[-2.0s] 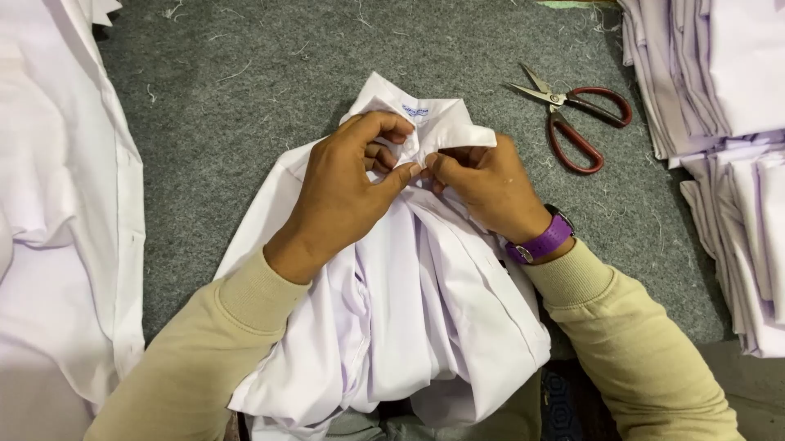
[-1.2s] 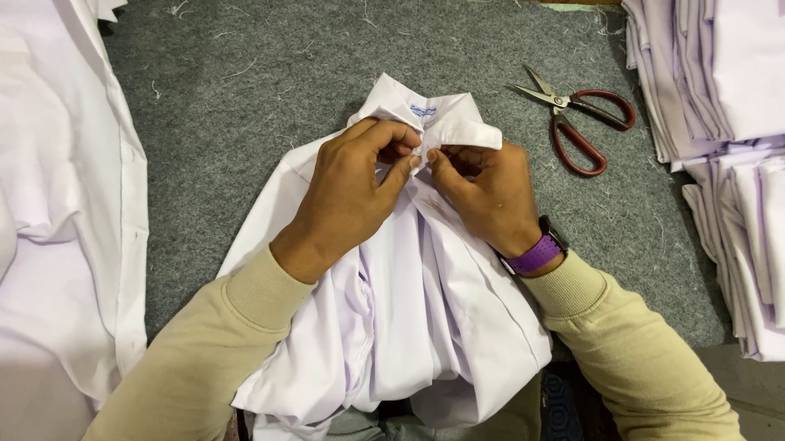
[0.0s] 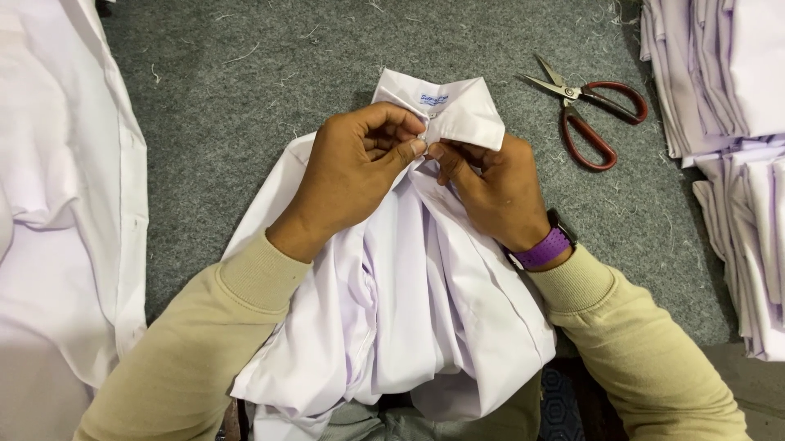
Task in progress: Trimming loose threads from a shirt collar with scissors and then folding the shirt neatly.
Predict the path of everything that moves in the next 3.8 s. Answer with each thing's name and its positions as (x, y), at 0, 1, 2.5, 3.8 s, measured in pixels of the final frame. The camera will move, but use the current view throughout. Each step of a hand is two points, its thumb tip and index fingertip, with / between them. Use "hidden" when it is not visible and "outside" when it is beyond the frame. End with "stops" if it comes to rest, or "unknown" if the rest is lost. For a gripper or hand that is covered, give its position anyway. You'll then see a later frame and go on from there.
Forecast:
left hand: (422, 141)/(423, 130) (422, 137)/(432, 137) (400, 151)/(414, 133) (415, 148)/(420, 132)
right hand: (439, 147)/(436, 151) (430, 152)/(441, 138) (423, 164)/(427, 159) (429, 148)/(438, 144)

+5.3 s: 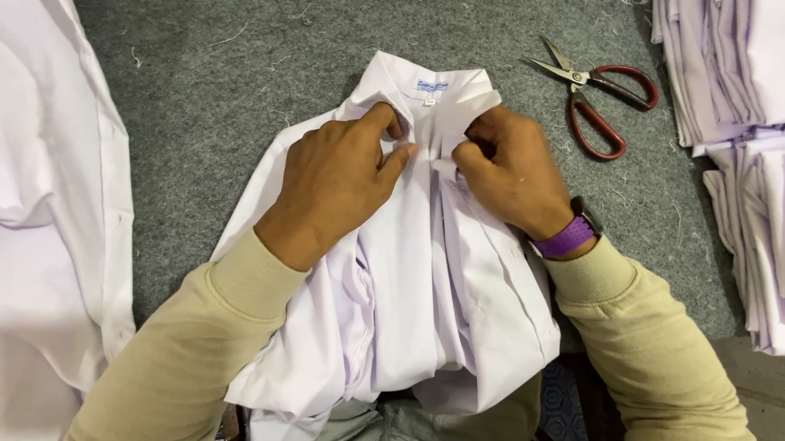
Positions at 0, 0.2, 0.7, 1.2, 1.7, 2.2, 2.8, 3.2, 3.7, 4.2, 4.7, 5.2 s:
white collared shirt: (399, 245) (403, 246) (402, 219) (401, 206) (394, 227) (392, 258) (391, 233) (396, 233) (392, 226) (371, 210) (375, 189) (385, 185)
red-handled scissors: (594, 92) (594, 92) (594, 92) (594, 92) (594, 92) (594, 92) (582, 85) (593, 95) (610, 97) (509, 199) stops
left hand: (409, 149)/(390, 138) (395, 140)/(385, 138) (236, 5)/(232, 41) (221, 12)/outside (371, 86)/(359, 84) (483, 182)/(434, 132) (418, 123)/(425, 146) (418, 120)/(416, 113) (423, 139)/(433, 104) (415, 132)/(410, 110) (410, 128)/(411, 106) (408, 127)/(417, 110)
right hand: (466, 149)/(452, 139) (458, 127)/(462, 137) (589, 45)/(588, 50) (614, 30)/(613, 32) (491, 149)/(483, 70) (472, 216)/(462, 191) (577, 77)/(580, 59) (589, 115)/(606, 77) (602, 102)/(609, 47) (547, 219)/(486, 195) (533, 206)/(479, 211) (542, 195)/(483, 218)

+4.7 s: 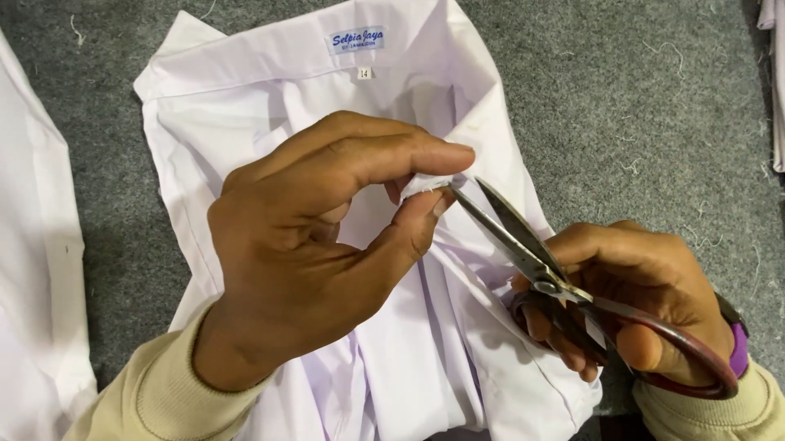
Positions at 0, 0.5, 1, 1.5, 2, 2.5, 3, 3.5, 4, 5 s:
white collared shirt: (386, 282) (402, 284) (405, 285) (401, 282) (395, 288) (388, 278) (384, 283) (394, 285) (393, 291) (402, 291)
red-handled scissors: (577, 298) (585, 300) (589, 300) (565, 290) (556, 291) (547, 289) (541, 283) (572, 297) (575, 296) (561, 308)
left hand: (442, 187)/(448, 159) (441, 191)/(457, 166) (440, 193)/(464, 174) (451, 184)/(446, 149) (459, 207)/(448, 140) (468, 210)/(441, 159) (470, 205)/(440, 156) (468, 219)/(445, 171) (472, 223)/(449, 157) (477, 228)/(448, 184)
right hand: (633, 345)/(523, 279) (657, 341)/(529, 289) (666, 329)/(527, 294) (623, 325)/(519, 282) (602, 338)/(513, 275) (588, 345)/(506, 282) (563, 330)/(508, 263) (637, 330)/(510, 314) (646, 323)/(520, 318) (626, 357)/(508, 318)

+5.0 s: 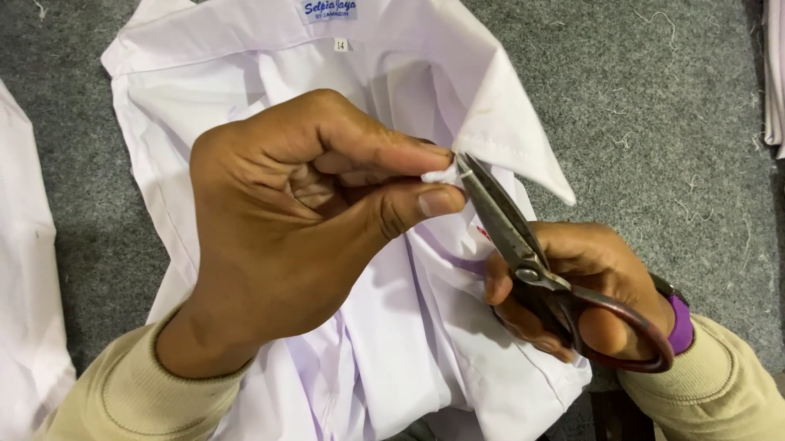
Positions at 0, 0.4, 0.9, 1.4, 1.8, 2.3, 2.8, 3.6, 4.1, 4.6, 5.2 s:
white collared shirt: (380, 269) (378, 270) (380, 288) (380, 282) (374, 276) (374, 278) (381, 290) (370, 262) (371, 251) stops
red-handled scissors: (546, 282) (541, 280) (539, 291) (542, 289) (542, 287) (540, 289) (591, 257) (534, 223) (535, 210) (524, 204) (512, 203)
left hand: (458, 201)/(426, 155) (460, 207)/(436, 161) (457, 215)/(435, 182) (452, 212)/(439, 179) (453, 215)/(435, 188) (454, 216)/(436, 189) (463, 199)/(457, 160) (418, 159)/(422, 146) (419, 148)/(421, 142) (385, 168)/(426, 134) (401, 146)/(403, 145)
right hand: (610, 327)/(493, 296) (593, 334)/(495, 293) (578, 352)/(485, 297) (579, 339)/(490, 300) (583, 343)/(490, 303) (581, 346)/(497, 311) (623, 323)/(531, 269) (489, 262)/(533, 197) (491, 220)/(542, 170) (497, 199)/(530, 161) (516, 196)/(520, 169)

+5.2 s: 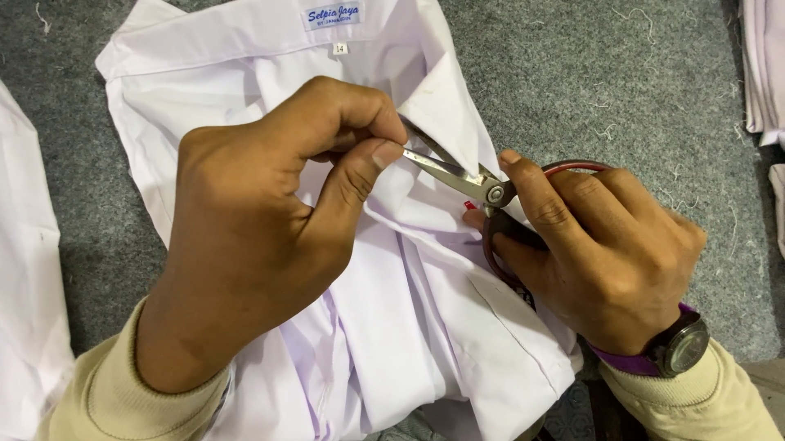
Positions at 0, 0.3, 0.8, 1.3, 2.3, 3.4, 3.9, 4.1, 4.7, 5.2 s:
white collared shirt: (374, 251) (368, 251) (367, 256) (362, 257) (358, 250) (372, 229) (366, 241) (373, 241) (373, 240) (381, 227)
red-handled scissors: (500, 196) (497, 200) (493, 207) (473, 203) (456, 202) (771, 57) (745, 67) hidden hidden hidden
left hand: (389, 139)/(391, 137) (389, 141)/(394, 142) (394, 147)/(405, 145) (389, 149)/(400, 154) (385, 140)/(390, 153) outside outside/(135, 31) outside outside outside
right hand: (504, 189)/(507, 162) (513, 190)/(504, 164) (482, 208)/(499, 165) (463, 214)/(477, 161) (427, 204)/(464, 153) (721, 32)/(763, 3) (653, 35)/(665, 27) (604, 74)/(579, 77) (479, 104)/(481, 87) (561, 65)/(559, 55)

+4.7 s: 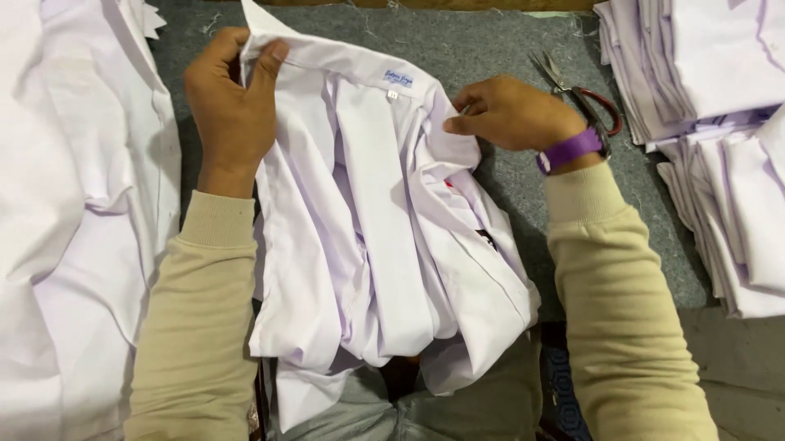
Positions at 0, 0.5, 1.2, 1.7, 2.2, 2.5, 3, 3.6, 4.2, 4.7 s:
white collared shirt: (386, 227) (392, 221) (399, 212) (400, 216) (398, 230) (399, 232) (395, 242) (397, 239) (394, 228) (392, 216)
left hand: (282, 41)/(272, 53) (272, 57)/(267, 47) (258, 39)/(256, 36) (262, 42)/(257, 32) (294, 82)/(290, 69) (331, 94)/(335, 85) (371, 119)/(373, 106) (341, 101)/(343, 97) (295, 73)/(281, 71) (261, 49)/(252, 51)
right hand: (449, 124)/(452, 119) (498, 102)/(497, 98) (540, 57)/(538, 49) (541, 54)/(534, 58) (511, 73)/(510, 67) (493, 83)/(488, 72) (414, 117)/(410, 110) (439, 101)/(435, 97) (507, 85)/(504, 82) (521, 72)/(521, 70)

